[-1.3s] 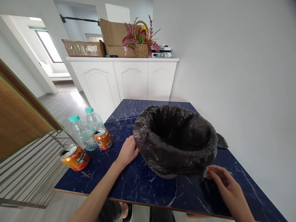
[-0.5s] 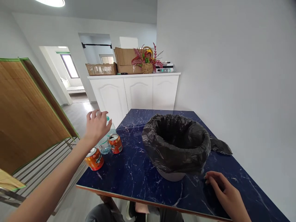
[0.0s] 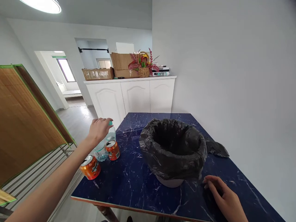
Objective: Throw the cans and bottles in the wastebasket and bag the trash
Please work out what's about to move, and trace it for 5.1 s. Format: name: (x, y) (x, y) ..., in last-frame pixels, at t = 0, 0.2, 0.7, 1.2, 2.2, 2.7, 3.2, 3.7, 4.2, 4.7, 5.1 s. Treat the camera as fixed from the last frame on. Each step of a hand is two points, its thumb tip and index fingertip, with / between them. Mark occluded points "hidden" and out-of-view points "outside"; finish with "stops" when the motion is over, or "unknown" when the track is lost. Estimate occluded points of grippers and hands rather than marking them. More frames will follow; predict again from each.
clear plastic bottle with teal cap: (111, 133) (119, 119) (169, 122) (170, 136) (165, 141) stops
clear plastic bottle with teal cap: (100, 151) (100, 151) (100, 151) (100, 151) (100, 151) (100, 151) (98, 140) (168, 121) (169, 148) stops
orange soda can: (112, 150) (112, 150) (112, 150) (112, 150) (112, 150) (112, 150) (112, 150) (112, 150) (112, 150) (112, 150) (119, 148)
left hand: (111, 124)/(112, 121) (117, 114)/(118, 108) (166, 115)/(169, 107) (168, 134)/(171, 130) unknown

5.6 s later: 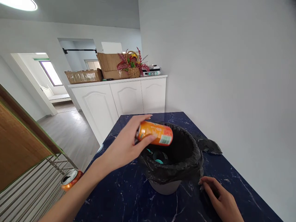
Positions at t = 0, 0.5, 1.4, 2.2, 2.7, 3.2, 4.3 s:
orange soda can: (155, 134) (166, 149) stops
orange soda can: (72, 180) (72, 180) (92, 144) (161, 132) (161, 143) (163, 145) (163, 145)
black trash bag: (170, 157) (170, 157) (170, 157) (170, 157) (170, 157) (170, 157) (167, 149)
left hand: (152, 134)/(150, 117) (105, 141)/(97, 127) (92, 146)/(84, 135) (155, 138)/(168, 128) (165, 144)/(170, 131) (135, 127)/(135, 127) (136, 112)/(134, 108)
right hand: (203, 183)/(200, 182) (203, 182)/(200, 182) (203, 182)/(200, 182) (203, 180)/(199, 180) (204, 181)/(200, 181) (203, 181)/(199, 181) (187, 136)/(188, 132)

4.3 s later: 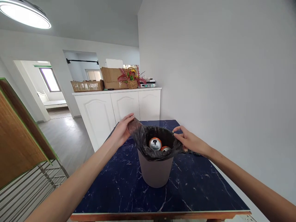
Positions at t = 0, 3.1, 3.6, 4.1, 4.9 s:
black trash bag: (156, 143) (94, 203) outside (105, 204) (118, 206)
left hand: (135, 117)/(134, 114) (35, 167)/(26, 176) (29, 196)/(27, 203) unknown
right hand: (171, 134)/(173, 132) (147, 149)/(147, 145) (154, 182)/(152, 176) (154, 182)/(151, 179) outside/(144, 186)

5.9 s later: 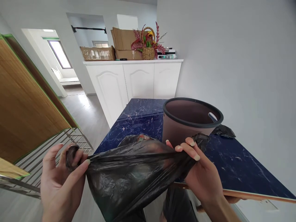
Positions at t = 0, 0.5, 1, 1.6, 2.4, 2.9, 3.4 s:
black trash bag: (136, 174) (131, 177) (132, 179) (141, 178) (144, 179) (138, 173) (143, 173)
left hand: (92, 163)/(63, 148) (91, 183)/(68, 164) unknown
right hand: (193, 142)/(192, 146) (183, 145)/(186, 143) (186, 144)/(187, 146) (163, 163)/(152, 163) (157, 166)/(144, 160) (171, 140)/(162, 147) (151, 154)/(143, 155)

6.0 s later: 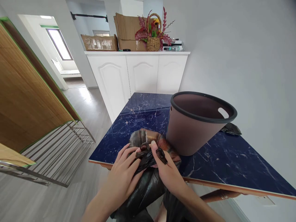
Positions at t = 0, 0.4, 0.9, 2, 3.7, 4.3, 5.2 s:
black trash bag: (146, 171) (144, 170) (144, 168) (144, 166) hidden (238, 143) (246, 148)
left hand: (142, 168)/(147, 163) (134, 165)/(145, 161) (143, 161)/(140, 164) (132, 137)/(133, 144) (137, 137)/(135, 138) (135, 138)/(134, 139) (137, 142)/(138, 144)

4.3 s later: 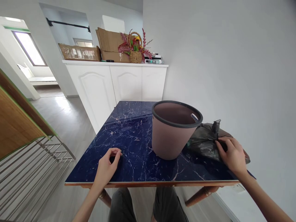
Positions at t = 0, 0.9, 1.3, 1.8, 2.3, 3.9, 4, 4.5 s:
black trash bag: (214, 143) (220, 147) (220, 147) (220, 147) (220, 147) (220, 147) (220, 147) hidden
spare black plastic bag: (200, 134) (200, 134) (200, 134) (200, 134) (200, 134) (215, 122) (217, 123) (270, 150)
left hand: (122, 151)/(121, 152) (124, 155)/(125, 157) (125, 155)/(126, 157) (125, 154)/(126, 155) (125, 152)/(125, 154) (128, 152)/(127, 152) (129, 152)/(129, 152) (200, 160)/(203, 141)
right hand: (217, 142)/(218, 139) (179, 158)/(178, 150) (176, 157)/(171, 147) (177, 156)/(171, 144) (183, 144)/(178, 140) (274, 112)/(273, 109) (281, 113)/(280, 110) unknown

